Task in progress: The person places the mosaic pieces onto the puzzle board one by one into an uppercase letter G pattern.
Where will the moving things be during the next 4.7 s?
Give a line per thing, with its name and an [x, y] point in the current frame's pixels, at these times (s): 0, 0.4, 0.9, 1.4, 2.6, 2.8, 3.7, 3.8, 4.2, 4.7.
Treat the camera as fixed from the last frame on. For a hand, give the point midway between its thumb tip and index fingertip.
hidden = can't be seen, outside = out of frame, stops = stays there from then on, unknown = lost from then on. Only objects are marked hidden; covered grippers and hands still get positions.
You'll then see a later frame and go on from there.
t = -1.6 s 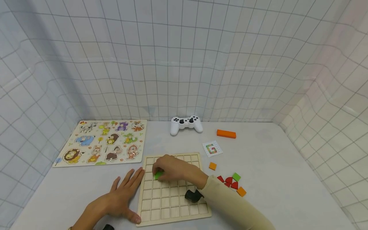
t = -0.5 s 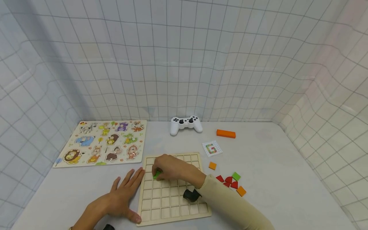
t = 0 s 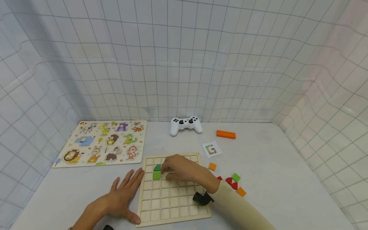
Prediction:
orange square tile: [212, 167] [212, 167] [212, 167] [212, 167] [211, 166] [208, 165] [189, 170] [187, 170] [178, 174] [165, 178]
right hand: [158, 176] [174, 172] [192, 165] [204, 169] [206, 168] [202, 167] [182, 171] [180, 172] [172, 175] [159, 180]

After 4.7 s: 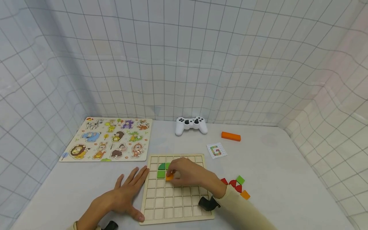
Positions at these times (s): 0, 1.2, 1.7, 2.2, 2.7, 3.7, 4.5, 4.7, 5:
orange square tile: [170, 178] [160, 183] stops
right hand: [164, 179] [153, 184] [154, 183] [172, 182] [200, 180] [233, 177] stops

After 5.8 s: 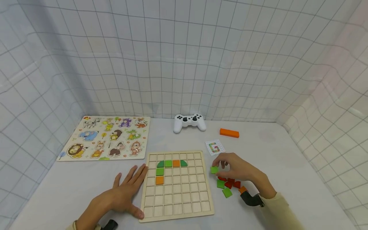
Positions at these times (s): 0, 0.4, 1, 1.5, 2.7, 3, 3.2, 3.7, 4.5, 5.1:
green square tile: [214, 170] [197, 172] [173, 180] [161, 188] stops
right hand: [209, 171] [191, 174] [167, 181] [154, 189] [153, 191] [153, 190] [156, 189] [175, 183] [208, 174] [214, 175]

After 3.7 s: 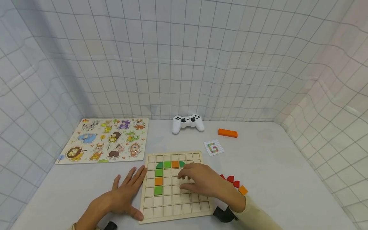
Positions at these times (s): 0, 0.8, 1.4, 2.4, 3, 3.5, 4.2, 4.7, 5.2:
red quarter-circle tile: [222, 176] [222, 176] [222, 176] [221, 177] [216, 172] [194, 175] [167, 185] [161, 196] [158, 200]
right hand: [174, 184] [207, 174] [213, 175] [214, 178] [208, 173] [187, 175] [161, 184] [155, 192] [153, 198]

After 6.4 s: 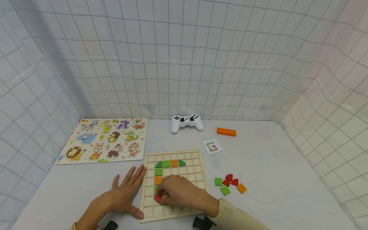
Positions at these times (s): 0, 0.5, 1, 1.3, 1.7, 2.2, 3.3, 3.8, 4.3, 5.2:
green square tile: [219, 182] [219, 182] [219, 182] [219, 182] [219, 182] [219, 182] [213, 178] [202, 177] [189, 184] [169, 196]
right hand: [153, 199] [155, 198] [178, 186] [196, 182] [207, 182] [210, 184] [205, 180] [193, 180] [180, 187] [160, 200]

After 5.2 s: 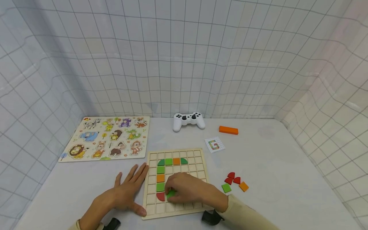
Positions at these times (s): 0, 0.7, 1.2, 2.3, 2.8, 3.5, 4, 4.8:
orange square tile: [244, 187] [244, 187] [244, 187] [244, 187] [245, 186] [242, 185] [228, 183] [190, 185]
right hand: [162, 197] [161, 199] [166, 198] [230, 190] [234, 189] [234, 187] [219, 185] [183, 188]

